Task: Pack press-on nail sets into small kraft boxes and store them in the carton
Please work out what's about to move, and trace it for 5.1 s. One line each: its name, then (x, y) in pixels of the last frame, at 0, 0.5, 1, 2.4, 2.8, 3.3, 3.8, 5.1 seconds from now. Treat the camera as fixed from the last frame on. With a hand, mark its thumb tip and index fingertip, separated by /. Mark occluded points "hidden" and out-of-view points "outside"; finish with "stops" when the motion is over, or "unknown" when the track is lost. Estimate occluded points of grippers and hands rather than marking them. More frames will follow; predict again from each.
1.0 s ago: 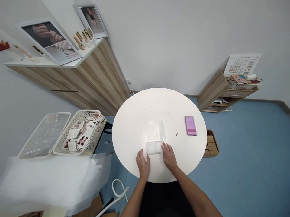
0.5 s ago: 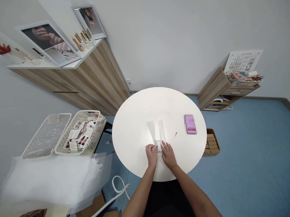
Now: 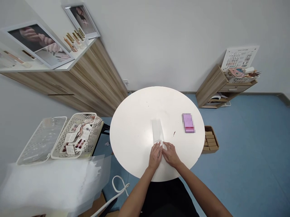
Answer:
white foam wrap with nail set: (158, 136) (157, 134) (157, 134) (155, 130) (155, 125) (156, 126) (157, 125) (159, 126)
left hand: (161, 151)/(164, 146) (160, 152)/(163, 146) (158, 153)/(163, 146) (154, 130)/(151, 127) (154, 132)/(152, 125) (160, 135)/(157, 126) (156, 137)/(155, 129) outside
right hand: (165, 152)/(160, 148) (164, 141)/(159, 136) (161, 142)/(156, 140) (161, 136)/(155, 133) (156, 124)/(156, 124) (161, 123)/(161, 126) (164, 126)/(162, 125) outside

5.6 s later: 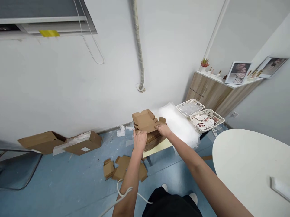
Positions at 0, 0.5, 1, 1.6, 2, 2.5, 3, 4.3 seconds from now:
small kraft mailer box: (147, 122) (199, 116) (250, 170) (251, 172) (248, 171) (243, 167) stops
left hand: (146, 134)/(148, 136) (192, 134)/(196, 129) (229, 171)/(235, 173) (232, 173)/(236, 167) (240, 181)/(248, 183) (233, 176)/(242, 182) (240, 178)/(245, 182) (240, 178)/(248, 166)
right hand: (158, 128)/(154, 128) (209, 131)/(202, 124) (254, 192)/(245, 180) (252, 190)/(247, 191) (251, 187)/(246, 187) (264, 178)/(265, 177) (263, 178)/(258, 176) (258, 188)/(254, 192)

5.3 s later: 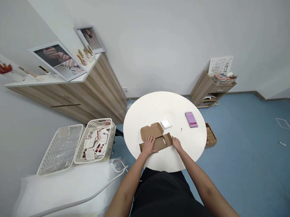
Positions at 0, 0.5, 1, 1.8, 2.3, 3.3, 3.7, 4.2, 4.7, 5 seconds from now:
right hand: (173, 137)/(170, 140) (162, 143)/(165, 142) (164, 142)/(165, 142) (161, 152)/(158, 135) (161, 151)/(158, 135) (161, 151)/(158, 136) (161, 151)/(158, 136) (161, 151)/(158, 136) (160, 149)/(156, 134) (158, 145)/(154, 132)

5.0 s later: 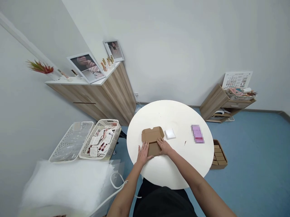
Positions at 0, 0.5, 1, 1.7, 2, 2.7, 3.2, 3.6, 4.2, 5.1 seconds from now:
white foam wrap with nail set: (170, 134) (169, 134) (161, 137) (157, 147) (157, 147) (157, 147) (157, 147) hidden hidden hidden
small kraft mailer box: (154, 142) (153, 141) (153, 141) (156, 140) (156, 140) (157, 140) (158, 144) (159, 148) (158, 152) (167, 150)
left hand: (153, 154)/(149, 142) (152, 155)/(149, 141) (152, 154)/(149, 140) (154, 151)/(152, 139) (148, 139)/(143, 133) (150, 132)/(149, 129) (149, 141)/(150, 137) (149, 157)/(151, 147) (150, 165)/(151, 151) (158, 149)/(158, 151)
right hand: (158, 154)/(156, 140) (170, 134)/(175, 132) (162, 138)/(163, 135) (161, 142)/(161, 140) (168, 132)/(171, 131) (165, 133)/(165, 131) (168, 139)/(165, 137) (171, 154)/(166, 147) (171, 162)/(166, 150) (177, 146)/(173, 145)

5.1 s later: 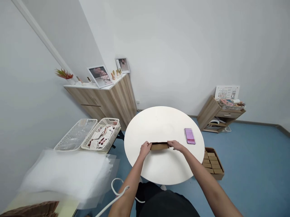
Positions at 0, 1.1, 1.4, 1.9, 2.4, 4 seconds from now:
small kraft mailer box: (159, 146) (161, 144) (159, 144) (159, 143) (165, 145) (226, 145)
left hand: (151, 144)/(151, 146) (153, 145)/(154, 140) (153, 148)/(155, 143) (152, 149)/(154, 142) (159, 146)/(162, 142) (221, 161)/(217, 154)
right hand: (168, 143)/(166, 142) (170, 143)/(165, 139) (169, 145)/(165, 139) (169, 146)/(165, 139) (174, 150)/(175, 140) (232, 148)/(228, 144)

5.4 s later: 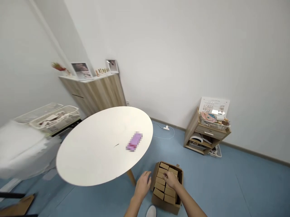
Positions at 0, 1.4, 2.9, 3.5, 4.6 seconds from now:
small clear plastic case: hidden hidden (26, 123) (11, 118) (72, 127)
left hand: (149, 177)/(153, 172) outside/(5, 167) (11, 138)/(17, 129) (5, 117)/(18, 118) (71, 125)/(81, 125)
right hand: (163, 177)/(161, 176) (42, 152)/(45, 153) (25, 124)/(28, 121) (12, 117)/(13, 115) (65, 128)/(75, 125)

